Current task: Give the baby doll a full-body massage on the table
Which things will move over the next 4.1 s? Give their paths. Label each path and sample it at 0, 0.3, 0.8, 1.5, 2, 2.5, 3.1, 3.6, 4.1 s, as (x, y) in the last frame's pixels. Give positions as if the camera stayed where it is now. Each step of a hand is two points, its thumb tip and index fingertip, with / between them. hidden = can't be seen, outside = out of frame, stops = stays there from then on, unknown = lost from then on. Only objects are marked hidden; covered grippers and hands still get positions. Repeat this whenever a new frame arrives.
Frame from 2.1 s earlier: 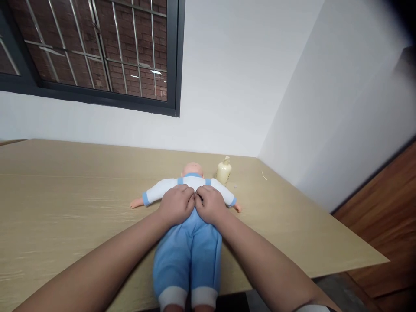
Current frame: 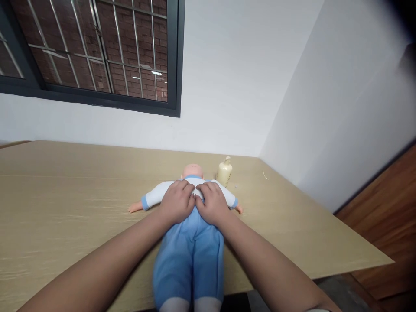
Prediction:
left hand: (192, 195)/(193, 195) (192, 194)/(192, 196) (192, 194)/(193, 191) (193, 194)/(195, 185) (193, 194)/(195, 190) (193, 194)/(194, 182) (194, 194)/(196, 186) (186, 187)/(184, 183) (186, 190)/(171, 207)
right hand: (198, 196)/(197, 191) (197, 196)/(196, 195) (197, 196)/(196, 188) (197, 195)/(197, 185) (196, 195)/(196, 188) (196, 195)/(197, 182) (196, 196)/(196, 186) (206, 190)/(207, 192) (203, 194)/(208, 197)

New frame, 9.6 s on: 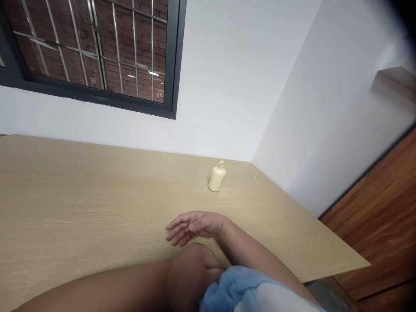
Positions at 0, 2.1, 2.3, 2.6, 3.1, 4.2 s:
baby doll in blue overalls: (254, 293) hidden hidden hidden (199, 205) (182, 223)
right hand: (190, 231)/(169, 231) (181, 241)/(168, 229) (181, 240)/(168, 229) unknown

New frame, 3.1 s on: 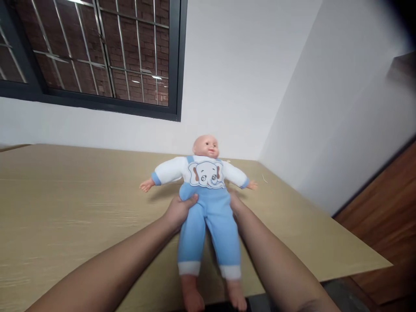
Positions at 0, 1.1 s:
baby doll in blue overalls: (208, 204) (193, 222)
left hand: (200, 195)/(200, 191) (183, 207)/(164, 219)
right hand: (215, 184)/(209, 185) (207, 195)/(213, 200)

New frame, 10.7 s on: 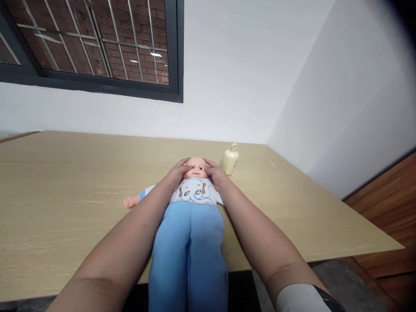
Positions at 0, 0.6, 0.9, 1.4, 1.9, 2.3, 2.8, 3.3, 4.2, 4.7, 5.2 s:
left hand: (194, 167)/(193, 159) (196, 177)/(193, 161) (196, 172)/(192, 162) (193, 169)/(192, 161) (196, 174)/(192, 161) (191, 173)/(190, 161) (197, 174)/(191, 160) stops
right hand: (202, 166)/(203, 159) (197, 179)/(203, 158) (197, 175)/(205, 159) (203, 168)/(203, 160) (197, 176)/(204, 158) (203, 174)/(203, 159) (196, 176)/(205, 158) stops

